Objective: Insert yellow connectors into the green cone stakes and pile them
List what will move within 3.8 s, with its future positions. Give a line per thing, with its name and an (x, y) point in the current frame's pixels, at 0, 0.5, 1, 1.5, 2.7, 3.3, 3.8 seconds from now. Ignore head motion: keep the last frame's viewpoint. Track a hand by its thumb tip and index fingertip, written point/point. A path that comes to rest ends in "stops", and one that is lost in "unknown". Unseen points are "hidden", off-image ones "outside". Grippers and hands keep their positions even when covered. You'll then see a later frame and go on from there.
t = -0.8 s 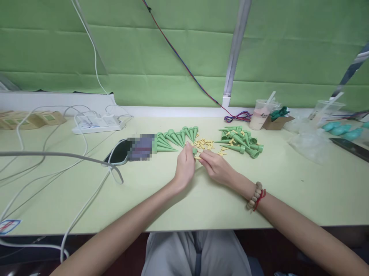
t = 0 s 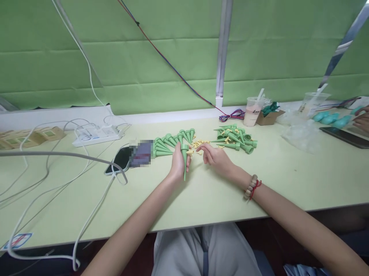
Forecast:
green cone stake: (184, 157) (183, 159) (180, 158) (187, 153) hidden (184, 151) (182, 150)
left hand: (179, 141)/(191, 148) (179, 145)/(189, 152) (177, 145)/(185, 156) (183, 144)/(191, 153) unknown
right hand: (203, 149)/(196, 152) (199, 150)/(200, 132) (199, 153)/(195, 138) (193, 158)/(193, 165) (192, 160)/(198, 167) (192, 155)/(191, 154) (185, 154)/(184, 155)

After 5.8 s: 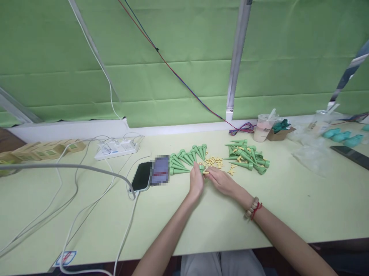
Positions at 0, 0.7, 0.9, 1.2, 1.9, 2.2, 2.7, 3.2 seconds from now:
green cone stake: hidden (202, 167) (200, 167) (202, 167) (197, 165) stops
small yellow connector: (205, 172) (207, 170) (205, 169) (205, 172) (201, 167) stops
right hand: (207, 174)/(207, 181) (210, 164)/(210, 178) (208, 168)/(207, 168) (204, 175)/(204, 171) (225, 163)/(223, 162) (235, 169)/(230, 169) (225, 165)/(221, 163) (224, 165)/(222, 164)

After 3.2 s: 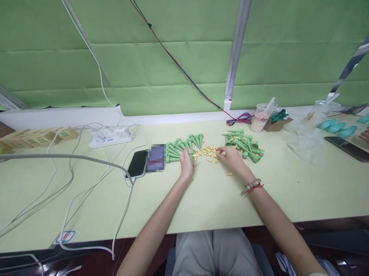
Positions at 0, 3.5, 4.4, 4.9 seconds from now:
green cone stake: (191, 153) (195, 154) (196, 160) (196, 157)
small yellow connector: (218, 152) (199, 159) (199, 164) (199, 162)
left hand: (186, 144)/(195, 152) (192, 149)/(198, 154) stops
right hand: (219, 154)/(217, 153) (200, 161)/(201, 161) (199, 163)/(201, 169) (200, 160)/(203, 169)

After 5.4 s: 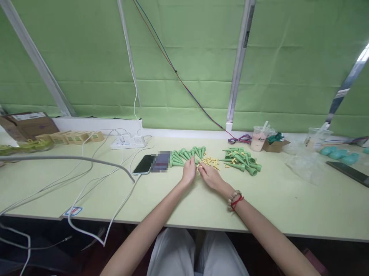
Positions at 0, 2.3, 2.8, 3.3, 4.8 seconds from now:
green cone stake: hidden hidden (248, 158) (253, 149) (204, 165)
right hand: (199, 167)/(199, 172) (236, 147)/(242, 148) (245, 155)/(249, 154) (257, 151)/(261, 147) (218, 158)/(214, 156)

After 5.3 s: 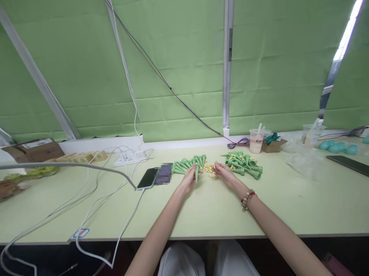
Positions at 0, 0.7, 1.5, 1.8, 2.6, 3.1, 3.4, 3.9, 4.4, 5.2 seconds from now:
green cone stake: (197, 172) (195, 173) (193, 171) (195, 171) (199, 172) (199, 165) (198, 177) (201, 176) (199, 174) (196, 170)
small yellow connector: (213, 167) (208, 170) (208, 168) (207, 169) (205, 168) (206, 169) (203, 172) stops
left hand: (197, 163)/(201, 166) (195, 163)/(198, 160) (191, 159)/(196, 163) (191, 160)/(197, 165) (201, 165)/(201, 163) (203, 165)/(201, 161) (201, 164)/(199, 166) (203, 165)/(200, 169) unknown
right hand: (213, 162)/(214, 166) (207, 167)/(208, 168) (209, 164)/(207, 169) (207, 167)/(206, 168) (206, 168)/(206, 168) (206, 170)/(207, 170) (204, 171)/(204, 171) (206, 174)/(206, 179) (202, 171)/(209, 178) (204, 174)/(208, 183)

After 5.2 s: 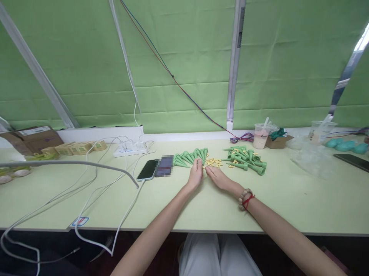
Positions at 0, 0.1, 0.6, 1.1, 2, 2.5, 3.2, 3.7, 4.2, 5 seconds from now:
right hand: (205, 168)/(209, 177) (203, 165)/(209, 174) (205, 167)/(205, 167) (204, 166)/(205, 174) (204, 162)/(207, 172) (203, 166)/(203, 167) (203, 163)/(211, 172) (205, 164)/(208, 172) (205, 160)/(206, 175) (204, 164)/(210, 174)

